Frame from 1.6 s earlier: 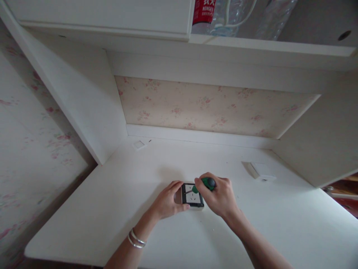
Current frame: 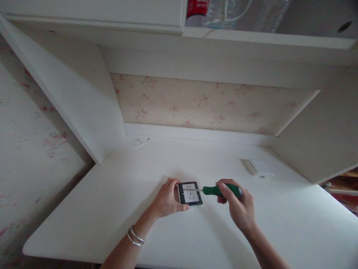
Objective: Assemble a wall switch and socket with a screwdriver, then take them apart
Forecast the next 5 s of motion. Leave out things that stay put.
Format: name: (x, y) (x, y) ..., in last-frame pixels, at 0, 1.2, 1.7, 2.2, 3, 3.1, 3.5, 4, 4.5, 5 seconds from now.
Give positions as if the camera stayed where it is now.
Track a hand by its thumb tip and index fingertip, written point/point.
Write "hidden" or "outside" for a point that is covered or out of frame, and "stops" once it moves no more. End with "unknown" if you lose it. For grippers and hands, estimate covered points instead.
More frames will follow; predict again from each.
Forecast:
green-handled screwdriver: (211, 191) (191, 179) (187, 178) (189, 173) (190, 174) (190, 174) (219, 166) (230, 212) (225, 208) (221, 208)
right hand: (219, 185)/(215, 186) (181, 178)/(185, 174) (183, 182)/(189, 177) (184, 169)/(188, 161) (185, 175)/(191, 170) (187, 174)/(191, 169) (224, 150)/(228, 146) (197, 190)/(200, 196) (200, 185)/(201, 188) (198, 185)/(198, 188)

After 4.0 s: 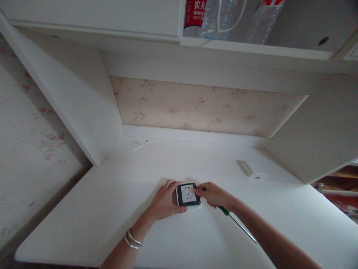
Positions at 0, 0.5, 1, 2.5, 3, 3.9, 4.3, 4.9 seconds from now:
green-handled screwdriver: (226, 212) (222, 208) (218, 208) (198, 179) (194, 177) (183, 173) (185, 169) (185, 171)
right hand: (195, 191)/(197, 197) (197, 186)/(198, 189) (195, 186)/(196, 189) (201, 168)/(203, 168) (196, 166)/(199, 166) (179, 167)/(183, 163) (180, 171)/(178, 161) (180, 171)/(183, 166)

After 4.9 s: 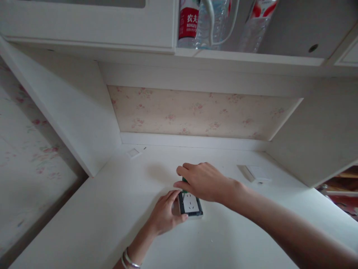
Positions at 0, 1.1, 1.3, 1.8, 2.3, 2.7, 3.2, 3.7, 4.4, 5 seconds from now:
left hand: (185, 217)/(182, 190) (185, 218)/(183, 192) (185, 218)/(183, 193) (185, 218)/(183, 193) (185, 219)/(183, 193) (186, 219)/(183, 193) (186, 219)/(182, 194) (185, 219)/(183, 194) (186, 219)/(183, 192) (193, 218)/(188, 193)
right hand: (180, 183)/(182, 176) (180, 183)/(181, 175) (182, 179)/(189, 171) (186, 185)/(187, 178) (181, 187)/(176, 173) (182, 187)/(178, 177) (183, 178)/(185, 175) (182, 191)/(179, 177) (183, 183)/(181, 176) (183, 180)/(182, 176)

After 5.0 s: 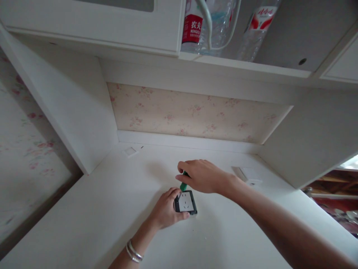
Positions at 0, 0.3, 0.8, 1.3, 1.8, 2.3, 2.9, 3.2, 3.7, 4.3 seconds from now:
green-handled screwdriver: (184, 183) (184, 180) (185, 182) (183, 182) (177, 182) (176, 183) (181, 182) (178, 183) (182, 182) (183, 181)
right hand: (181, 178)/(180, 174) (181, 182)/(178, 174) (180, 186)/(186, 177) (181, 188)/(174, 177) (173, 186)/(178, 175) (178, 185)/(170, 177) (176, 180)/(185, 173) (175, 186)/(180, 176) (181, 185)/(175, 177) (173, 183)/(185, 175)

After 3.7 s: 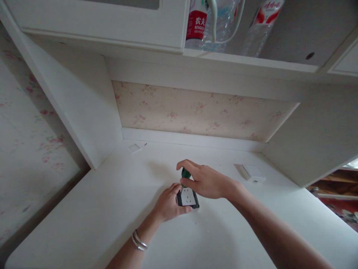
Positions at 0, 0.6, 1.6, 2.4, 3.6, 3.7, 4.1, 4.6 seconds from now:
green-handled screwdriver: (185, 176) (185, 176) (187, 177) (184, 174) (183, 177) (185, 177) (189, 186) (186, 180)
right hand: (184, 179)/(178, 171) (176, 177)/(188, 169) (182, 178)/(184, 168) (182, 176)/(181, 165) (177, 178)/(180, 174) (178, 176)/(184, 174) (184, 190)/(183, 181) (185, 182)/(184, 171)

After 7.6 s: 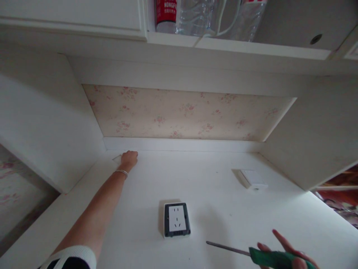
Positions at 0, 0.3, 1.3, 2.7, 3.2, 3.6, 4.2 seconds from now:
green-handled screwdriver: hidden hidden (209, 192) (209, 191) (209, 191) (221, 199) (200, 203)
left hand: (134, 157)/(136, 156) (140, 163)/(143, 161) (184, 209)/(188, 206) (187, 217)/(191, 219) (186, 224)/(185, 203) (170, 245)/(168, 201) (170, 244)/(169, 204)

